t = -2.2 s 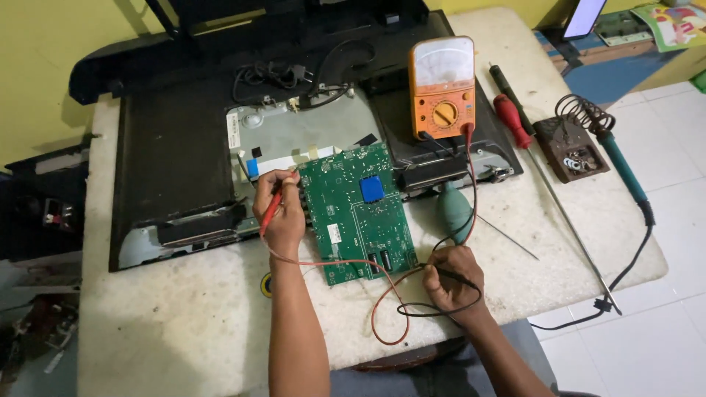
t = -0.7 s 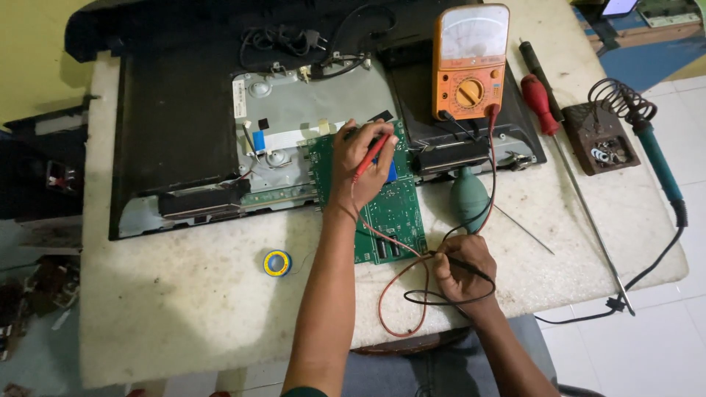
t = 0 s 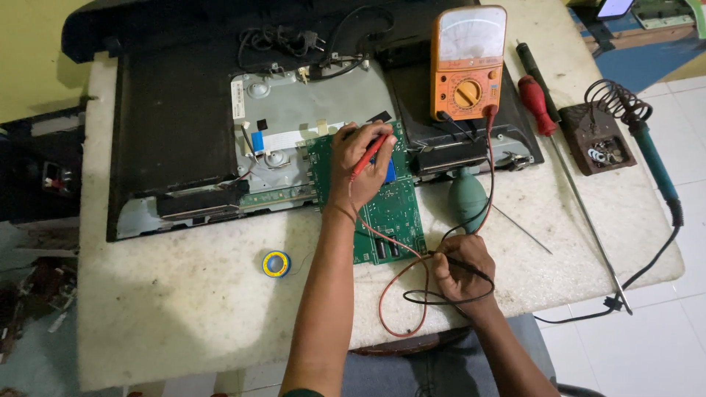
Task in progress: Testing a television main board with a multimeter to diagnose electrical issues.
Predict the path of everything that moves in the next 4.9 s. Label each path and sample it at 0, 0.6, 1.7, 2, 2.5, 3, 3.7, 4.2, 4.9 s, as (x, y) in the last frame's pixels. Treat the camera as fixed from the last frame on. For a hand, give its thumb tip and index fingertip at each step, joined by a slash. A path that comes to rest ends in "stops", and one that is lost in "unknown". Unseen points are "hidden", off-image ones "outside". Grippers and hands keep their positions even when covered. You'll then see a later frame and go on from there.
red multimeter probe: (367, 157) (365, 155) (303, 320) (306, 310) (308, 307) (305, 307) (432, 257) (290, 201) (291, 200)
black multimeter probe: (458, 262) (458, 264) (458, 259) (460, 262) (458, 261) (457, 263) (470, 244) (463, 193) (459, 189)
left hand: (396, 138)/(392, 131) (397, 138)/(393, 131) (324, 295)/(323, 289) (331, 283)/(326, 276) (335, 280)/(330, 273) (331, 282)/(329, 275) (470, 228)/(468, 221) (299, 164)/(297, 160) (301, 166)/(303, 161)
right hand: (436, 252)/(439, 252) (436, 253)/(438, 253) (442, 251)/(446, 248) (441, 253)/(445, 252) (441, 253)/(444, 252) (442, 253)/(448, 261) (476, 229)/(474, 202) (457, 206)/(443, 188) (445, 205)/(439, 192)

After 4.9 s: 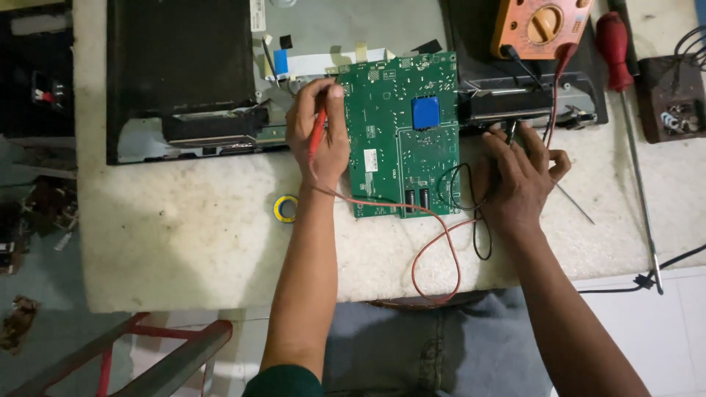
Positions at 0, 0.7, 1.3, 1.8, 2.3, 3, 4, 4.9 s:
black multimeter probe: (510, 139) (533, 146) (527, 141) (534, 140) (525, 139) (524, 139) (544, 182) (670, 198)
green rubber air blower bulb: (493, 165) (493, 165) (493, 165) (493, 165) (493, 165) (493, 165) (524, 152) (699, 173)
right hand: (488, 156)/(485, 140) (483, 157)/(513, 127) (470, 157)/(509, 118) (474, 157)/(519, 119) (474, 159)/(506, 119) (475, 157)/(504, 116) (508, 182)/(532, 180) (652, 191)/(698, 215)

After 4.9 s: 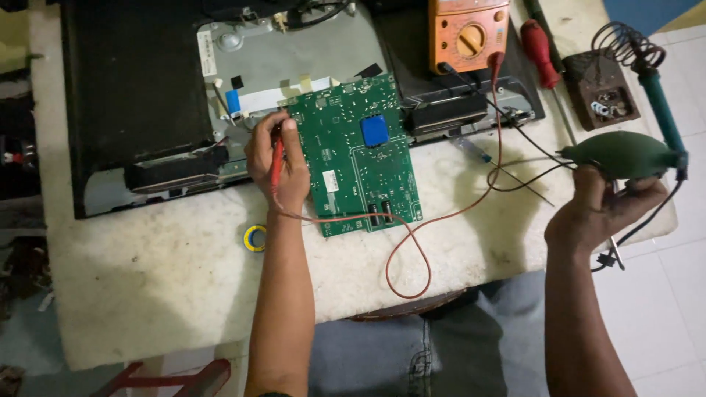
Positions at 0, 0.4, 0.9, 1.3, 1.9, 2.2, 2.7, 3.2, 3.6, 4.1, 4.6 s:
red multimeter probe: (277, 161) (277, 162) (278, 158) (277, 162) (275, 159) (288, 160) (336, 180) (343, 184) (314, 167) (314, 167) (295, 166)
black multimeter probe: (604, 181) (591, 157) (456, 188) (597, 295) (438, 191) (427, 193) (419, 199) (428, 192) (441, 186) (455, 179) (469, 172)
green rubber air blower bulb: (621, 156) (553, 147) (580, 156) stops
left hand: (286, 125)/(286, 119) (288, 124)/(288, 120) (287, 128)/(282, 121) (287, 127)/(283, 121) (288, 128)/(283, 121) (307, 133)/(297, 119) (365, 165)/(366, 153) (373, 169)/(375, 158) (336, 146)/(333, 137) (336, 146)/(331, 136) (319, 138)/(313, 129)
right hand: (589, 177)/(631, 193) (539, 164)/(569, 149) (423, 192)/(448, 159) (631, 325)/(574, 274) (430, 187)/(429, 167) (402, 196)/(409, 180) (403, 194)/(408, 185) (404, 187)/(413, 183) (560, 217)/(548, 207) (698, 233)/(681, 219) (477, 179)/(461, 147)

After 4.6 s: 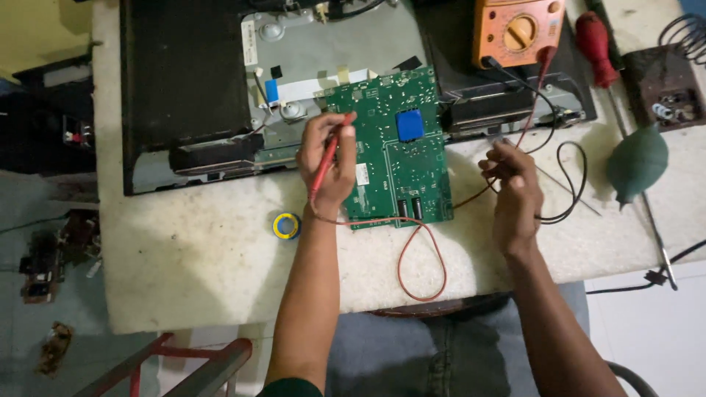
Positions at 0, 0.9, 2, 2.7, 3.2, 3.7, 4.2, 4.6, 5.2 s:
red multimeter probe: (328, 157) (352, 163) (373, 178) (380, 177) stops
black multimeter probe: (507, 172) (474, 177) (471, 174) (472, 174) (472, 174) (475, 176) stops
left hand: (353, 129)/(348, 120) (382, 148)/(382, 144) (403, 162)/(407, 156) (410, 165)/(415, 158) stops
right hand: (516, 180)/(500, 145) (459, 170)/(461, 159) stops

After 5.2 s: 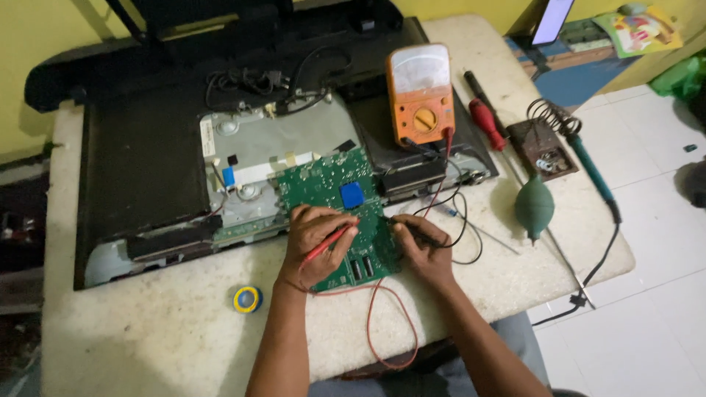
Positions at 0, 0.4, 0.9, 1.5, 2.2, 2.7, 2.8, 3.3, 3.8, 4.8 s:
black multimeter probe: (413, 229) (410, 228) (406, 229) (398, 227) stops

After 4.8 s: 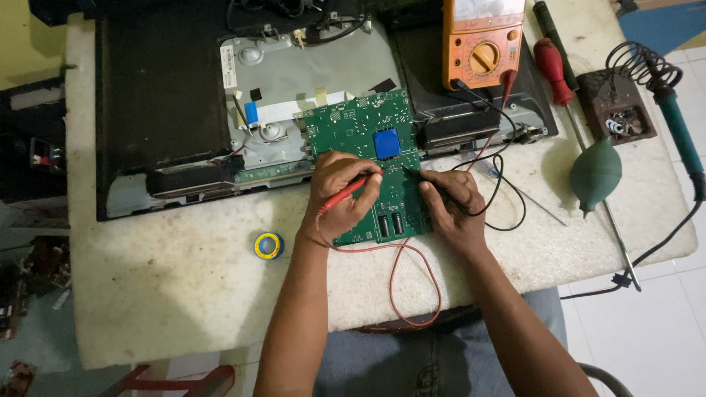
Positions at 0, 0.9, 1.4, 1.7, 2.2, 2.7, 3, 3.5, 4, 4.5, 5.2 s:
red multimeter probe: (347, 192) (349, 193) (346, 193) (331, 195) (337, 193) stops

